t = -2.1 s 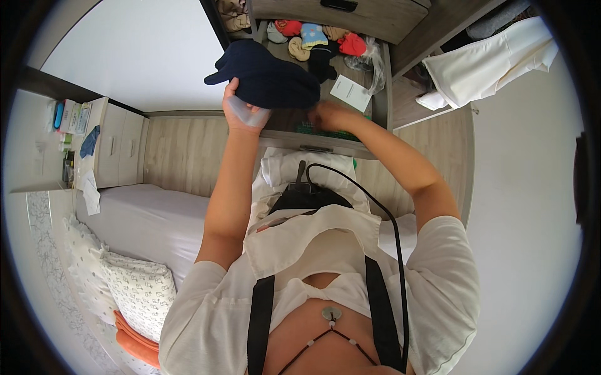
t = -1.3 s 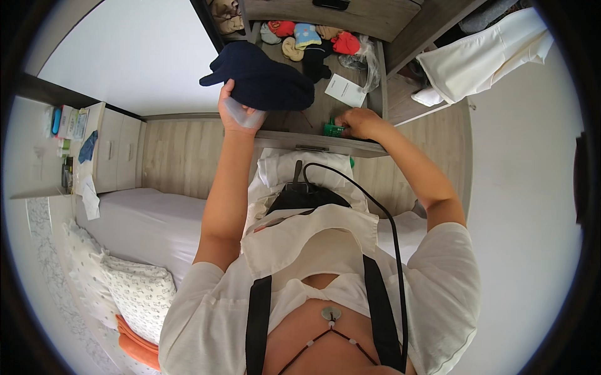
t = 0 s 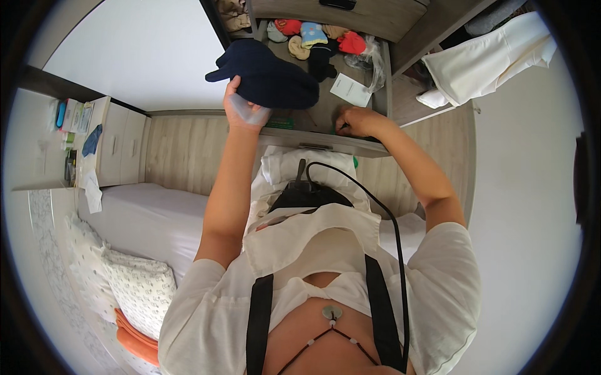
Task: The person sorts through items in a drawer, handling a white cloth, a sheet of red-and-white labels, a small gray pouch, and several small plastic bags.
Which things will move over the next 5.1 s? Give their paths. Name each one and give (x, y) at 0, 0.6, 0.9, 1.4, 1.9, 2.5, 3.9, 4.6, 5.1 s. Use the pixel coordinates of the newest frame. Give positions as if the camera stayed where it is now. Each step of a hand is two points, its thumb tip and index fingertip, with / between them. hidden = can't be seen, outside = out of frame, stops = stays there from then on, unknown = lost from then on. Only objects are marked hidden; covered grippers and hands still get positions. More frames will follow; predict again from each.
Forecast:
navy knit cloth: (268, 76) (250, 77) (256, 77) (254, 78) (253, 78) (264, 78) (261, 73) (312, 70) (331, 75)
bunch of small plastic bags: (248, 111) (239, 113) (241, 112) (240, 112) (241, 111) (260, 95) (272, 109) (288, 128) (273, 122)
small clear zip bag: hidden hidden hidden hidden hidden (318, 96) (282, 107) hidden hidden
green box: (362, 136) (345, 127) (345, 127) (345, 127) (345, 127) hidden hidden hidden hidden
flat green printed packet: (279, 123) (281, 120) (308, 114) (355, 127) stops
left hand: (238, 74)/(248, 72) (225, 78)/(237, 74) (226, 78)/(237, 75) (227, 78)/(240, 72) (228, 77)/(241, 74) (244, 76)/(253, 76) (254, 78)/(268, 79) (297, 69)/(305, 78) (295, 76)/(292, 65)
right hand: (342, 133)/(340, 130) (292, 120)/(289, 109) (313, 110)/(313, 103) (367, 121)/(368, 117) (364, 102)/(358, 95) (329, 91)/(330, 87) (290, 102)/(283, 80) (345, 75)/(343, 64) (379, 64)/(367, 53)

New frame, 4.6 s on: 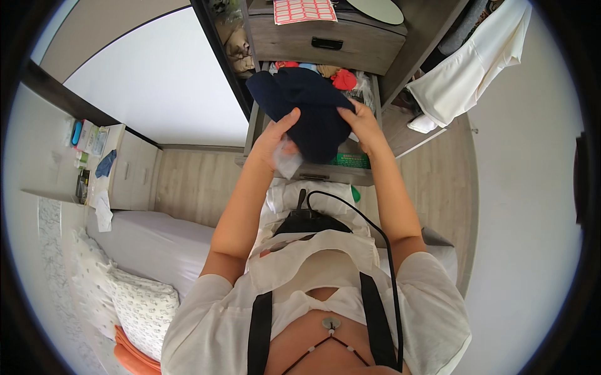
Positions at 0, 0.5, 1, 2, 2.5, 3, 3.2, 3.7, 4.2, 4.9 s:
navy knit cloth: (308, 108) (324, 111) (327, 110) (344, 87) (346, 88) (334, 90) (335, 90) (335, 85) (342, 89) (337, 90)
bunch of small plastic bags: (286, 159) (274, 154) (266, 148) hidden hidden hidden hidden (254, 126) (228, 138) (236, 139)
bag with amber bead bracelet: hidden hidden (295, 127) (295, 127) (295, 127) (295, 127) (295, 127) (295, 127) (289, 126) (294, 151)
left hand: (293, 107)/(300, 115) (291, 114)/(289, 104) (273, 119)/(277, 107) (308, 83)/(320, 71) (322, 90)/(332, 79) (303, 98)/(318, 82) (303, 97)/(318, 83) (244, 92)/(250, 85) (219, 123)/(218, 117) (227, 123)/(226, 117)
right hand: (336, 110)/(335, 101) (363, 97)/(355, 89) (380, 106)/(384, 98) (369, 99)/(367, 81) (341, 112)/(339, 88) (340, 103)/(342, 79) (341, 96)/(347, 74) (333, 103)/(330, 93) (299, 129)/(291, 115) (349, 101)/(345, 85)

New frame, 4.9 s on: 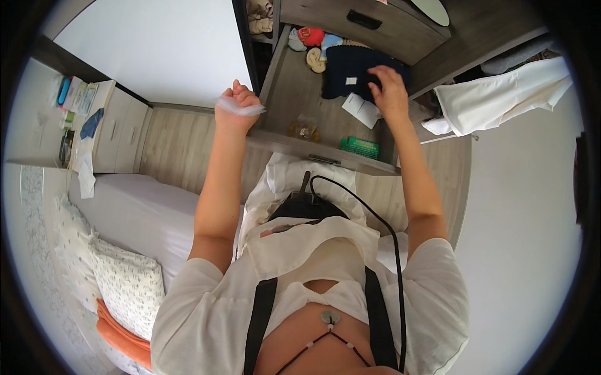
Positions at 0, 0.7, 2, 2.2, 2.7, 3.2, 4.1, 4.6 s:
navy knit cloth: (359, 72) (332, 80) (313, 83) (313, 85) (307, 87) (313, 82) stops
bunch of small plastic bags: (240, 108) (248, 111) (295, 116) (297, 118) (293, 117) (305, 100) (293, 96) (293, 97)
black socks: hidden hidden (342, 65) (342, 65) (338, 69) (372, 84) (365, 92) (365, 92)
left hand: (233, 88)/(234, 82) (239, 83)/(244, 78) (300, 91)/(308, 92) (299, 91)/(306, 92) (296, 94)/(300, 92) (305, 80)/(307, 83) (286, 78)/(290, 78) (286, 77)/(288, 77)
right hand: (371, 86)/(371, 69) (350, 71)/(352, 58) (343, 70)/(337, 75) (338, 72)/(330, 70) (334, 98)/(322, 70) (377, 100)/(367, 83) (338, 85)/(330, 69) (319, 88)/(315, 75)

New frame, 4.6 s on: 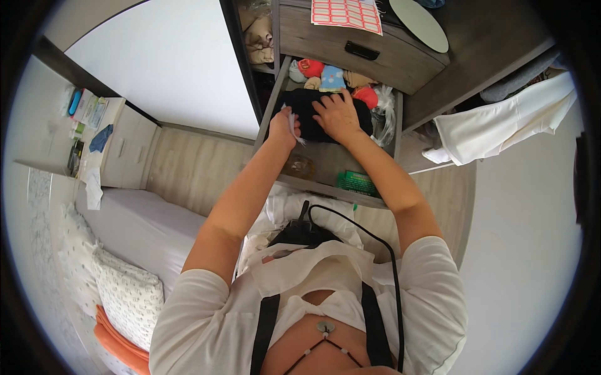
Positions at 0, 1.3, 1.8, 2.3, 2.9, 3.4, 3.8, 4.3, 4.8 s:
navy knit cloth: (312, 114) (311, 119) (332, 120) stops
bunch of small plastic bags: (294, 127) (288, 124) (296, 121) (310, 117) (330, 118) (326, 125) (347, 122) (367, 127) (373, 126)
left hand: (287, 107)/(289, 106) (280, 105)/(291, 105) (281, 100)/(292, 100) (296, 100)/(304, 100) (307, 99)/(314, 95) (312, 106)/(310, 93) (315, 58)/(315, 47) outside outside
right hand: (319, 119)/(315, 105) (316, 125)/(314, 109) (303, 137)/(305, 123) (315, 123)/(319, 111) (339, 118)/(343, 107) (336, 119)/(332, 113) (348, 120)/(348, 118) (368, 125)/(368, 122) (377, 123)/(375, 114)

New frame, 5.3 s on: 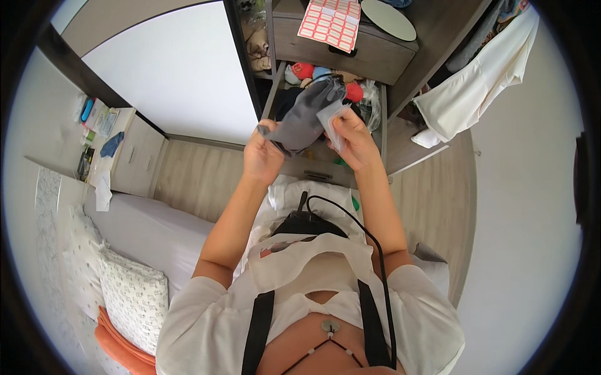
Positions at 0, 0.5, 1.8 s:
bunch of small plastic bags: (332, 123) (313, 149) (317, 150)
small gray pouch: (306, 117) (309, 130) (306, 121)
left hand: (271, 134)/(271, 130) (293, 125)/(295, 121) (302, 126)/(295, 119)
right hand: (336, 122)/(331, 114) (322, 148)/(319, 141) (318, 142)/(315, 128)

